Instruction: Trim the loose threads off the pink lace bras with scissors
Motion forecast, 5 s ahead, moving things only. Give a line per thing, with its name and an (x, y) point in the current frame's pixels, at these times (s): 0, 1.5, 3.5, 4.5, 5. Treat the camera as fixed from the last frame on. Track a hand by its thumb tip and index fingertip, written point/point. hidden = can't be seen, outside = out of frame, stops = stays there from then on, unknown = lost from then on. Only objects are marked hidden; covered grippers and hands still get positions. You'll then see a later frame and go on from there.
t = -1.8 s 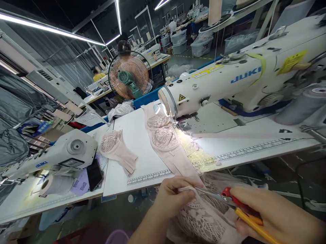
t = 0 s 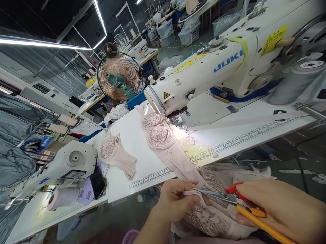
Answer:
red and orange handled scissors: (237, 202) (222, 196) (223, 201) (244, 236) hidden
pink lace bra: (211, 218) (208, 218) (210, 222) (199, 221) (202, 219)
left hand: (202, 198)/(204, 207) (195, 192)/(192, 190) (204, 199)/(198, 191) (200, 201)/(189, 185) (201, 192)/(197, 193)
right hand: (230, 213)/(250, 212) (205, 190)/(223, 202) (206, 195)/(226, 204) (248, 238)/(247, 242) unknown

